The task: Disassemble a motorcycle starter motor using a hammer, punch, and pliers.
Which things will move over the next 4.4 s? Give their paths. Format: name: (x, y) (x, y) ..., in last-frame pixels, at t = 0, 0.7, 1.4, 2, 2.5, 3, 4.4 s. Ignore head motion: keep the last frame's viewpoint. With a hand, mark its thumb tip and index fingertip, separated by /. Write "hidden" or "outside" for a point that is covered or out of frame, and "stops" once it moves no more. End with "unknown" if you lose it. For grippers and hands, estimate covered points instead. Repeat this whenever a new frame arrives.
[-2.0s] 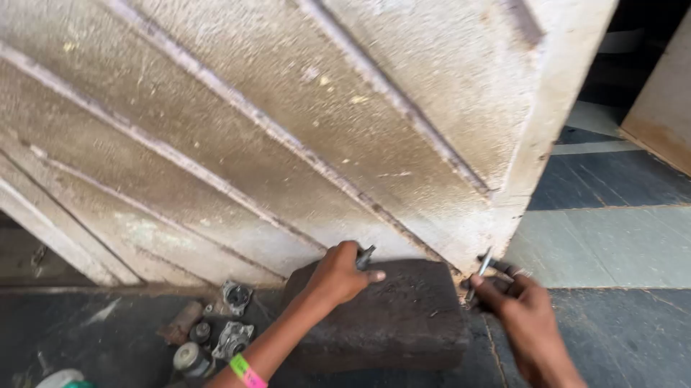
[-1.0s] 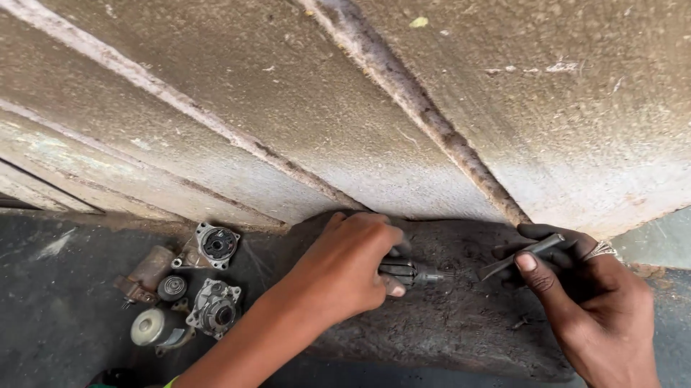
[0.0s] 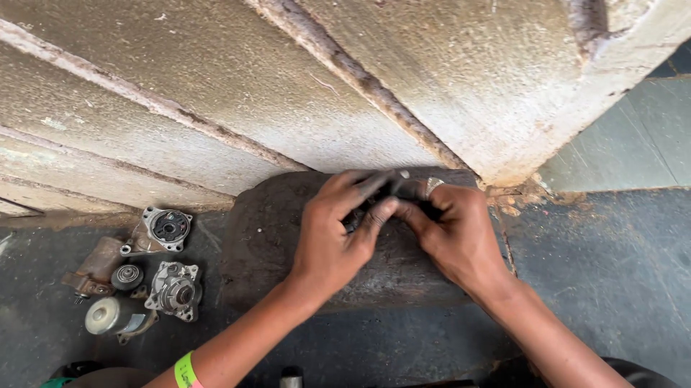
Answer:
dark cylindrical motor armature: (356, 219) (364, 232) (363, 238) (367, 244) (377, 245) (369, 249) (362, 247)
thin steel punch: (396, 185) (390, 206) (384, 208) (386, 214) (398, 214) (386, 223) (381, 214)
steel ball-peen hammer: (292, 380) outside outside outside outside (514, 245) (523, 241)
maroon cloth rag: hidden outside outside outside (469, 385) stops
left hand: (394, 206)/(393, 182) (397, 216)/(394, 199) (383, 219)/(391, 206) (386, 219)/(390, 203) (394, 233)/(406, 220) (382, 235)/(394, 223) (380, 231)/(390, 218)
right hand: (403, 209)/(428, 231) outside outside outside/(473, 370) outside/(462, 376) (448, 221)/(473, 260) (449, 220)/(483, 273)

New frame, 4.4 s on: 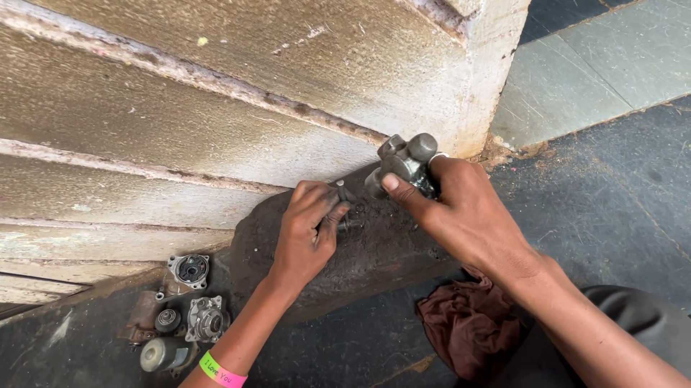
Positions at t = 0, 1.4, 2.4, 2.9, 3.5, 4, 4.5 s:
thin steel punch: (343, 195) (364, 206) (350, 188) (352, 196) (356, 194) (353, 196) (344, 196)
steel ball-peen hammer: (422, 181) (435, 167) (441, 164) (414, 180) (464, 133) (416, 151) (385, 168)
left hand: (346, 209)/(351, 197) (356, 217)/(361, 205) (346, 205)/(353, 197) (332, 217)/(352, 200) (338, 216)/(346, 207) (333, 219)/(342, 211) (333, 220)/(345, 207)
right hand: (385, 184)/(427, 219) (403, 179)/(424, 193) (413, 161)/(439, 199) (380, 191)/(408, 197) (407, 127)/(433, 153) (370, 151)/(398, 175) (368, 161)/(399, 180)

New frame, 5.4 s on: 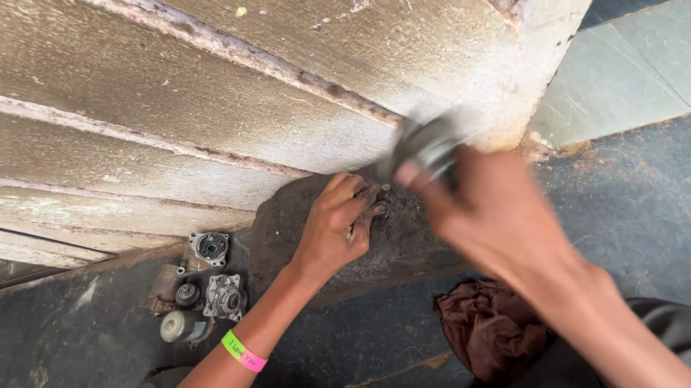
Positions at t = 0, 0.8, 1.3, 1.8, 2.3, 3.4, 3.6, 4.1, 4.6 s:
dark cylindrical motor armature: (368, 213) (364, 212) (363, 213) (362, 213) (363, 212) (343, 218) (350, 219) stops
thin steel punch: (381, 194) (378, 190) (377, 191) (375, 193) (368, 192) (352, 193) (375, 195) (413, 179) (392, 185)
steel ball-peen hammer: (441, 160) (544, 124) (495, 141) (432, 159) (416, 169) (434, 362) stops
left hand: (354, 217)/(373, 200) (359, 212)/(366, 207) (363, 208)/(372, 201) (356, 210)/(370, 202) (364, 207)/(370, 204) (356, 205)/(358, 195) (355, 237)/(353, 200) (363, 240)/(355, 203) (369, 241)/(366, 210)
right hand: (416, 153)/(435, 168) (464, 106)/(451, 123) (434, 143)/(448, 138) (396, 178)/(428, 185) (387, 180)/(416, 182) (353, 188)/(373, 193) (368, 177)/(382, 187) (411, 175)/(431, 179) (390, 184)/(410, 185)

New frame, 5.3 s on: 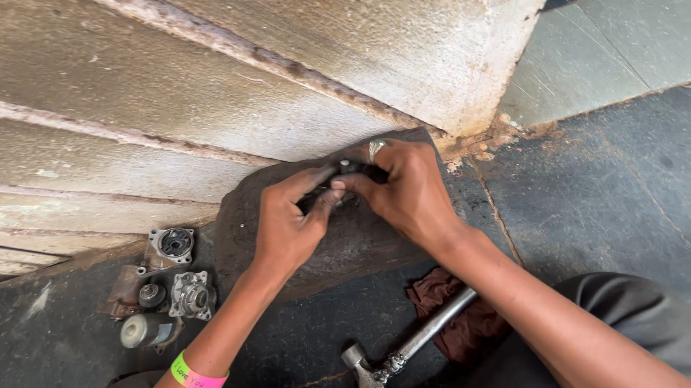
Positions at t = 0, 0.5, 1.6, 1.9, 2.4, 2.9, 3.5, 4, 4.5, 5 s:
dark cylindrical motor armature: (313, 202) (323, 202) (326, 200) (325, 201) (320, 203) (312, 203) (323, 208) (316, 208) (320, 215) (325, 213)
thin steel punch: (343, 175) (334, 178) (336, 178) (338, 174) (330, 177) (309, 172) (325, 181) (312, 177) (314, 180) (322, 186)
steel ball-peen hammer: (406, 351) (406, 351) (391, 143) (438, 64) (382, 98) (404, 103) (410, 123) (398, 131) (396, 134) (399, 137)
left hand: (339, 193)/(341, 171) (342, 193)/(347, 178) (342, 191)/(348, 181) (336, 191)/(350, 175) (332, 193)/(343, 180) (321, 183)/(327, 171) (334, 192)/(338, 177) (320, 183)/(322, 169) (323, 187)/(324, 172) (331, 194)/(334, 180)
right hand: (340, 178)/(364, 175) (379, 343)/(383, 316) (368, 151)/(394, 158) (395, 86)/(411, 66) (355, 132)/(380, 143) (377, 113)/(400, 128) (388, 132)/(403, 141) (382, 140)/(397, 146) (380, 145)/(389, 131) (375, 147)/(386, 108)

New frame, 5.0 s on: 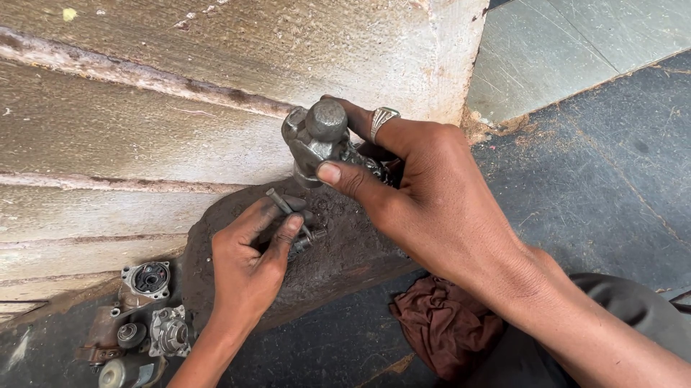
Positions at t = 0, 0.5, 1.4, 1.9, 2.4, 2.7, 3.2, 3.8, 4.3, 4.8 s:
thin steel punch: (288, 212) (294, 221) (299, 219) (292, 219) (284, 217) (304, 219) (301, 224) (301, 225) (294, 232) (293, 224)
steel ball-peen hammer: (358, 162) (342, 151) (347, 181) (348, 169) (346, 169) (355, 158) (348, 183) (326, 164) (325, 197) (337, 181)
left hand: (299, 221)/(302, 205) (308, 235)/(314, 226) (305, 237)/(313, 224) (300, 233)/(308, 216) (298, 228)/(304, 214) (303, 234)/(311, 221) (301, 240)/(311, 226) (300, 241)/(307, 228) (297, 244)/(312, 222) (297, 236)/(304, 224)
right hand: (327, 179)/(341, 132) (328, 176)/(341, 158) (343, 216)/(354, 206) (330, 211)/(348, 203) (321, 197)/(327, 181) (341, 178)/(361, 186) (333, 209)/(360, 219) (305, 178)/(326, 170) (317, 225)/(337, 221) (317, 214)/(336, 224)

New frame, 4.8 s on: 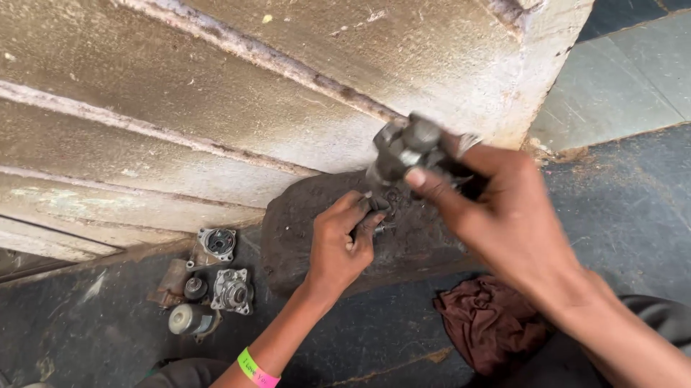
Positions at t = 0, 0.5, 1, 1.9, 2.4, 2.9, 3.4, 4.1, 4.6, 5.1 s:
dark cylindrical motor armature: (367, 230) (370, 229) (368, 229) (364, 215) (365, 231) (367, 237) stops
thin steel punch: (373, 205) (377, 202) (370, 206) (353, 187) (364, 201) (369, 212) (372, 202) (368, 214) (388, 221) (385, 214)
steel ball-peen hammer: (434, 165) (442, 144) (456, 146) (450, 155) (450, 164) (443, 175) (446, 185) (449, 184) (447, 175) (447, 190)
left hand: (374, 216)/(382, 206) (379, 214)/(387, 204) (376, 213)/(381, 204) (354, 198)/(356, 175) (373, 210)/(372, 210) (376, 223)/(375, 225) (381, 210)/(382, 208) (375, 219)/(376, 206) (383, 230)/(389, 227) (377, 227)/(384, 226)
right hand: (415, 189)/(426, 201) (429, 161)/(435, 185) (440, 156)/(435, 148) (438, 164)/(442, 174) (436, 173)/(438, 144) (429, 184)/(433, 170) (423, 202)/(442, 196) (428, 198)/(448, 177) (435, 196)/(447, 169) (443, 218)/(471, 229)

